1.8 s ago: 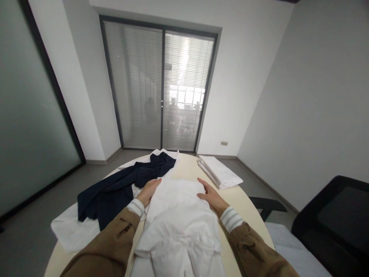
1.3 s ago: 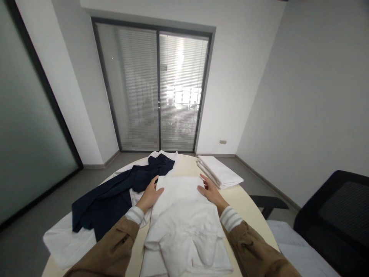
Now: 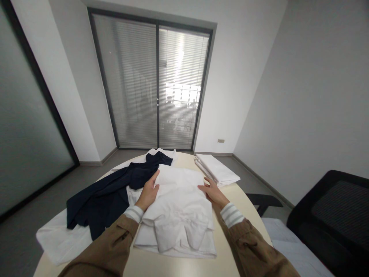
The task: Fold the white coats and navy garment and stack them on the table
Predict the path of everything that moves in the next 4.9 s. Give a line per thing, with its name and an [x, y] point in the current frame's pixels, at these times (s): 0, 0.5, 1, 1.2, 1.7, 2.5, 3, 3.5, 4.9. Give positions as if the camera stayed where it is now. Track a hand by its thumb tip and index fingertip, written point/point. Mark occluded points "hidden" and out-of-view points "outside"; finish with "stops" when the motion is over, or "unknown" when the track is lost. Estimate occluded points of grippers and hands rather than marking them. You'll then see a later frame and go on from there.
left hand: [159, 185]/[159, 171] [162, 188]/[161, 176] [162, 185]/[161, 179] [166, 205]/[168, 193] [158, 197]/[162, 193] [155, 197]/[159, 194] [157, 204]/[161, 203] [159, 220]/[158, 220] [160, 196]/[162, 193]
right hand: [199, 185]/[204, 176] [200, 179]/[199, 172] [198, 191]/[199, 181] [200, 196]/[196, 183] [202, 195]/[197, 186] [198, 203]/[195, 186] [204, 206]/[200, 201] [199, 220]/[201, 219] [198, 214]/[193, 193]

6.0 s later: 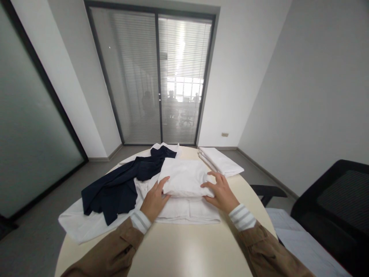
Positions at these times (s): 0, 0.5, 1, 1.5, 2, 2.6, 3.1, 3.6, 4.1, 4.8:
white coat: [186, 189] [184, 187] [184, 188] [182, 190] [181, 191] [182, 190] [175, 194] [181, 191] [182, 191] [188, 195]
left hand: [167, 194]/[169, 177] [169, 192]/[172, 192] [175, 206]/[173, 206] [177, 218]/[171, 221] [178, 224]/[177, 224] [194, 221]/[192, 213] [201, 244]/[205, 215] [202, 246]/[205, 211] [203, 245]/[206, 212] [182, 201]/[183, 186]
right hand: [205, 195]/[203, 187] [199, 194]/[194, 190] [193, 203]/[192, 204] [190, 214]/[188, 212] [193, 226]/[191, 215] [197, 196]/[196, 191] [162, 176]/[164, 166] [181, 171]/[184, 165] [188, 170]/[190, 165] [186, 175]/[189, 167]

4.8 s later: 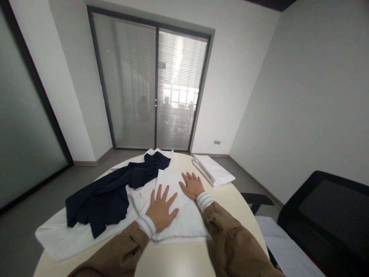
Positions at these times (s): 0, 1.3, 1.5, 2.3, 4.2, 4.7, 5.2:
white coat: [182, 204] [176, 209] [176, 208] [181, 195] stops
left hand: [175, 210]/[177, 194] [162, 182]/[159, 173] [165, 181]/[163, 175] [165, 185]/[164, 175] [162, 180]/[162, 175] [160, 182]/[152, 184] [162, 180]/[159, 177]
right hand: [181, 183]/[183, 174] [189, 183]/[194, 177] [191, 183]/[194, 176] [198, 183]/[195, 175] unknown

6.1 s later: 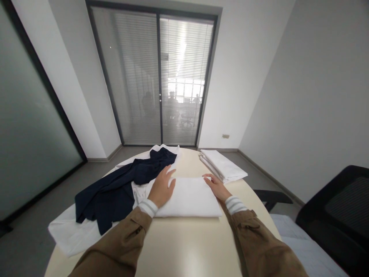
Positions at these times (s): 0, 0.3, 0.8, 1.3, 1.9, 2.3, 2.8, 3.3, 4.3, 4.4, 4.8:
left hand: [173, 181]/[175, 173] [179, 193]/[181, 182] [178, 193]/[179, 180] [186, 200]/[181, 183] [174, 188]/[169, 179] [169, 180]/[163, 173] [167, 173]/[163, 168] [167, 172]/[167, 168] [163, 171]/[166, 171] [165, 172]/[166, 171] [170, 178]/[168, 174]

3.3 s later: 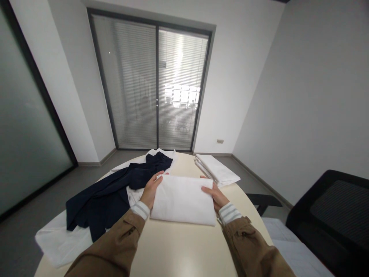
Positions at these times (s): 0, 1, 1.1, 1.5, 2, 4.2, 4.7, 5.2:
white coat: [183, 200] [182, 199] [182, 199] [185, 196] [204, 169] hidden [218, 166] [218, 166]
left hand: [164, 177]/[163, 173] [160, 175]/[162, 175] [162, 176]/[162, 175] [167, 182]/[165, 178] [167, 186]/[167, 183] [167, 189]/[170, 188] [161, 184]/[164, 179] [138, 170]/[142, 163]
right hand: [202, 188]/[201, 178] [200, 197]/[196, 190] [200, 195]/[196, 189] [201, 192]/[197, 186] [219, 170]/[219, 167] unknown

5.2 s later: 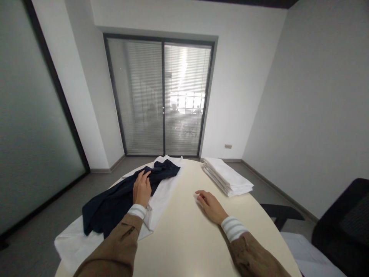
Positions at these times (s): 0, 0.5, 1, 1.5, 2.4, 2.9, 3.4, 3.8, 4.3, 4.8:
navy garment: [124, 197] [150, 218] [171, 214] [174, 225] [173, 215] [174, 208] [177, 211] [179, 213] [178, 212] [179, 208]
left hand: [147, 178]/[151, 171] [201, 213]/[203, 195] [189, 220]/[186, 202] unknown
right hand: [199, 197]/[196, 194] [196, 200]/[193, 190] [204, 190]/[203, 186] [192, 206]/[196, 205] [201, 189]/[200, 184] [201, 178]/[203, 169] unknown

